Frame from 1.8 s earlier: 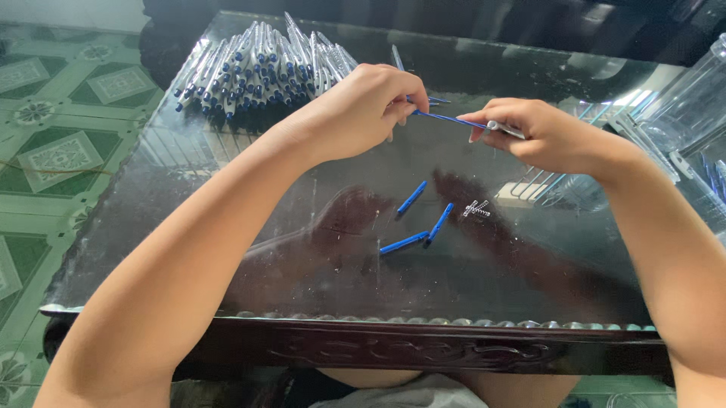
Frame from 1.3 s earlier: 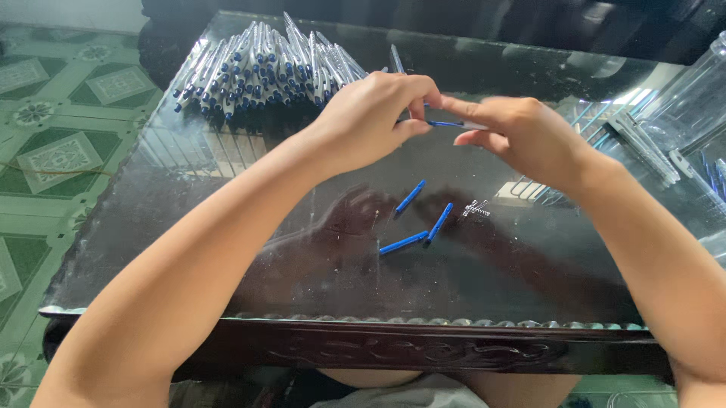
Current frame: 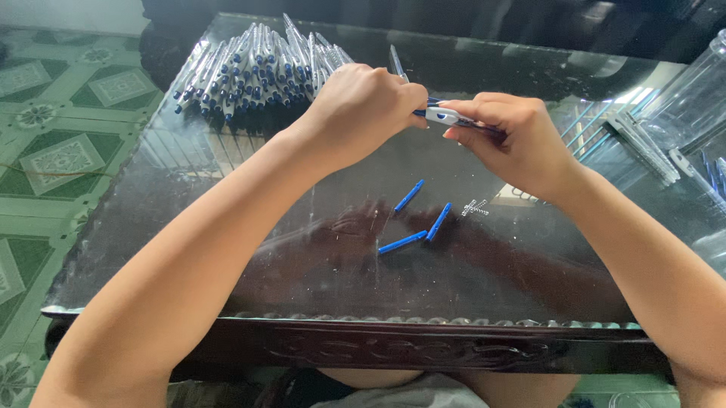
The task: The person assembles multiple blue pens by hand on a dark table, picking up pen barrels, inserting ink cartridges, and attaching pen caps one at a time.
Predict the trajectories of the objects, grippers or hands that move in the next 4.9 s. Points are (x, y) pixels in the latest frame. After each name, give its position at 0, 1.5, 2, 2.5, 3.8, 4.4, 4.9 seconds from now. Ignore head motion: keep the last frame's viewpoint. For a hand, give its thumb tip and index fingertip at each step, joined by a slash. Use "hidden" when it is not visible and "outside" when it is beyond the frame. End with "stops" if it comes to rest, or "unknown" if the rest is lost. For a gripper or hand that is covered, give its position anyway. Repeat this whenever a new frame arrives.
clear pen barrel with white grip: (459, 120) (455, 127) (316, 12) hidden hidden hidden hidden
clear pen barrel with white grip: hidden hidden hidden hidden (473, 176) (479, 136) (464, 134)
left hand: (419, 122)/(397, 112) (410, 114)/(396, 119) (294, 10)/(274, 43) (282, 78)/(293, 86) (385, 103)/(358, 104) (458, 167)/(423, 167) (436, 121)/(425, 134)
right hand: (449, 133)/(438, 109) (447, 140)/(438, 119) (589, 91)/(605, 76) (615, 127)/(634, 109) (465, 211)/(464, 211) (460, 160)/(458, 164) (465, 136)/(444, 146)

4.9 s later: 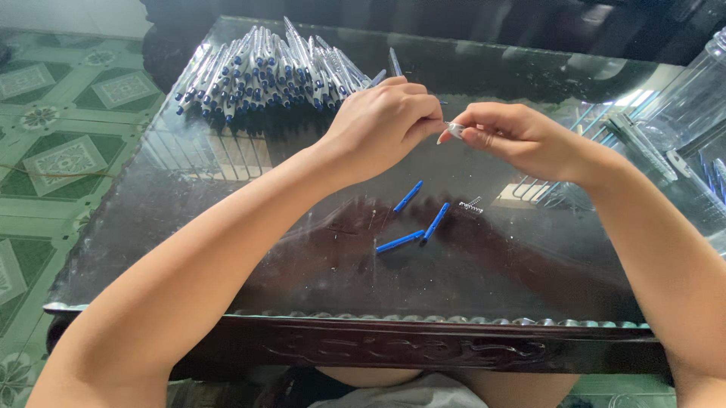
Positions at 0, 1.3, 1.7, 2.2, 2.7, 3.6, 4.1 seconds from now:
clear pen barrel with white grip: (463, 131) (517, 98) (448, 100) (448, 122) (524, 111) (506, 128) (518, 112)
blue pen plunger tube: (408, 196) (408, 196) (403, 187) (396, 175) (414, 110) (420, 128) (417, 112)
thin blue ink refill: (403, 106) (403, 106) (400, 104) (416, 129) (454, 108) (447, 124) (461, 109)
left hand: (435, 119)/(424, 133) (404, 129)/(378, 129) (423, 207)/(403, 187) (384, 171)/(389, 169) (404, 119)/(399, 118) (409, 130)/(427, 126) (404, 115)/(424, 114)
right hand: (464, 133)/(444, 144) (470, 93)/(485, 124) (426, 112)/(420, 87) (436, 130)/(437, 124) (489, 110)/(478, 114) (470, 123)/(462, 120) (494, 116)/(478, 104)

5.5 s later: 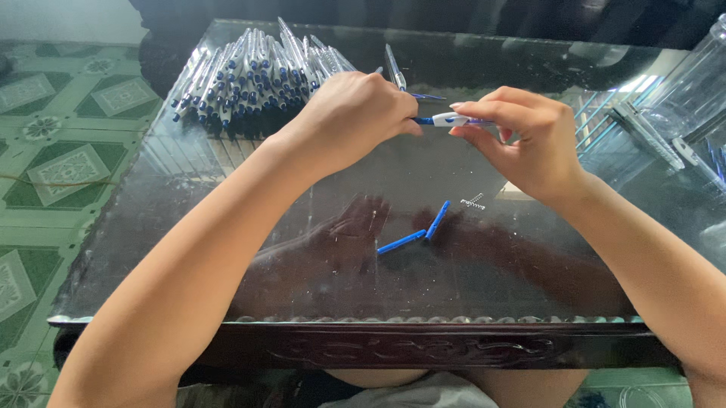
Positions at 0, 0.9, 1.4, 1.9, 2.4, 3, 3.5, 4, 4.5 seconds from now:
clear pen barrel with white grip: (463, 119) (458, 125) (323, 20) hidden hidden hidden hidden hidden hidden
clear pen barrel with white grip: hidden hidden hidden hidden hidden (486, 176) (478, 143) (483, 128) (481, 140)
small metal spring: (475, 198) (475, 198) (475, 198) (475, 198) (475, 198) (470, 199) (463, 164) (456, 126) hidden
left hand: (414, 129)/(386, 127) (439, 135)/(412, 133) (320, 43)/(286, 52) (342, 88)/(304, 97) (371, 80)/(334, 90) (443, 176)/(412, 172) (451, 159)/(429, 172) (441, 126)/(428, 137) (444, 146)/(458, 128)
right hand: (452, 131)/(456, 111) (451, 130)/(456, 117) (551, 79)/(559, 62) (603, 116)/(621, 94) (606, 133)/(631, 142) (475, 199)/(476, 207) (462, 161)/(467, 169) (472, 140)/(461, 151) (462, 149)/(492, 159)

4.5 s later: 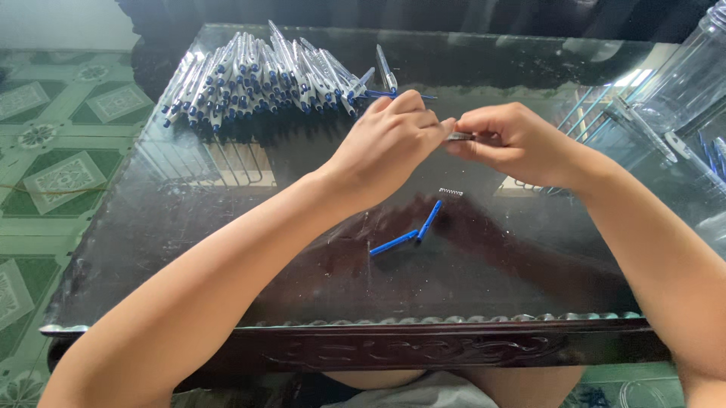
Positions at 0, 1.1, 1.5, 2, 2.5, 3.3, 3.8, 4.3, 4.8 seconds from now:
clear pen barrel with white grip: (471, 137) (465, 93) (515, 112) (497, 121) (501, 117) (503, 115) (498, 120) (501, 112) (465, 120)
blue pen plunger tube: (394, 243) (369, 216) (385, 172) (390, 153) (386, 150) (386, 149) (397, 151) (388, 130) (390, 126)
thin blue ink refill: hidden (411, 105) (459, 131) (432, 143) (434, 140) (436, 138) (437, 139) (441, 116) (428, 123)
left hand: (434, 144)/(448, 126) (360, 219)/(354, 217) (361, 174)/(382, 171) (371, 153)/(383, 167) (363, 150)/(376, 160) (360, 150)/(379, 160) (381, 150)/(435, 151) (362, 128)/(409, 124) (370, 128)/(408, 122)
right hand: (452, 147)/(482, 156) (448, 106)/(454, 106) (493, 131)/(489, 138) (476, 138)/(463, 141) (482, 134)/(465, 138) (482, 131)/(467, 136) (473, 134)/(456, 138) (483, 122)/(458, 106) (467, 133)/(445, 96)

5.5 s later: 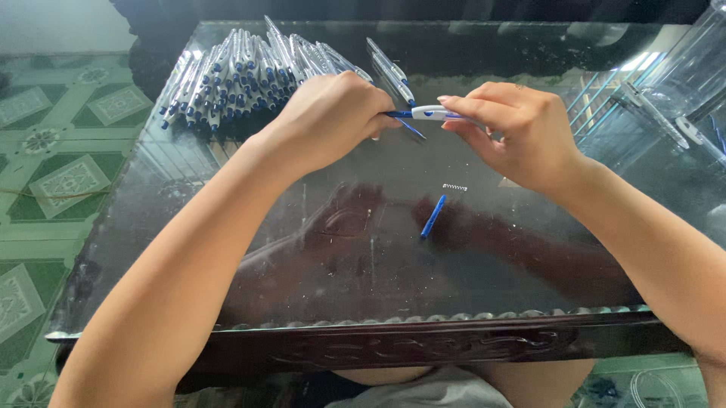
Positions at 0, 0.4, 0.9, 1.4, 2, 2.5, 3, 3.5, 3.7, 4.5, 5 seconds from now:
clear pen barrel with white grip: (442, 113) (444, 113) (392, 95) (322, 143) (321, 147) stops
clear pen barrel with white grip: hidden hidden hidden (632, 93) (557, 124) (463, 162) (460, 174) (476, 181) (469, 172) (455, 126) (462, 137)
blue pen plunger tube: (398, 114) (407, 113) (354, 103) (292, 192) hidden hidden (292, 189) (292, 189) (292, 189) (292, 189) hidden
small metal spring: (455, 187) (455, 187) (455, 187) (455, 187) (455, 187) (455, 187) (443, 198) (445, 198) (447, 175) hidden hidden
left hand: (392, 123)/(365, 135) (415, 125)/(375, 122) (368, 104)/(322, 119) (303, 181)/(280, 184) (351, 176)/(303, 174) (442, 194)/(407, 185) (427, 190)/(434, 180) (439, 187)/(434, 188) (430, 165)/(432, 169) (440, 131)/(439, 108) (399, 141)/(407, 135)
right hand: (448, 121)/(442, 104) (446, 122)/(444, 105) (507, 73)/(512, 31) (643, 107)/(638, 98) (632, 113)/(649, 109) (474, 202)/(467, 184) (460, 197)/(469, 193) (479, 187)/(477, 195) (470, 177)/(476, 193) (456, 129)/(452, 146) (461, 115)/(484, 148)

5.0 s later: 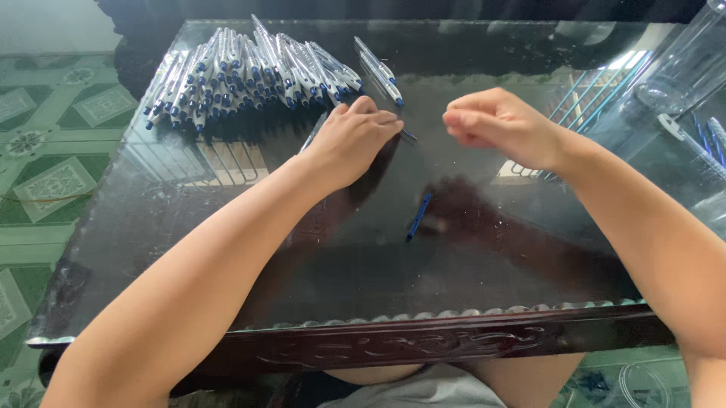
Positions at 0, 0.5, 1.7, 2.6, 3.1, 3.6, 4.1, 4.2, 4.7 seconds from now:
clear pen barrel with white grip: (449, 133) (455, 142) (464, 79) (496, 100) (496, 103) (457, 127) (454, 128) (454, 130) (455, 140)
blue pen plunger tube: (419, 215) (419, 215) (419, 215) (398, 115) (397, 113) (422, 128) (413, 122) (415, 124) (425, 139)
thin blue ink refill: (405, 134) (419, 149) (416, 63) (439, 107) (440, 109) hidden hidden hidden hidden
left hand: (387, 138)/(395, 132) (405, 151)/(393, 146) (408, 70)/(373, 69) (378, 119)/(372, 120) (375, 116)/(373, 117) (410, 128)/(405, 127) (393, 132)/(384, 131) (400, 135)/(375, 133) (386, 122)/(384, 146)
right hand: (447, 111)/(471, 143) (447, 147)/(441, 154) (496, 105)/(451, 79) (475, 113)/(469, 112) (475, 115)/(467, 114) (435, 142)/(431, 120) (434, 142)/(422, 79) (434, 146)/(423, 78) (436, 159)/(423, 92)

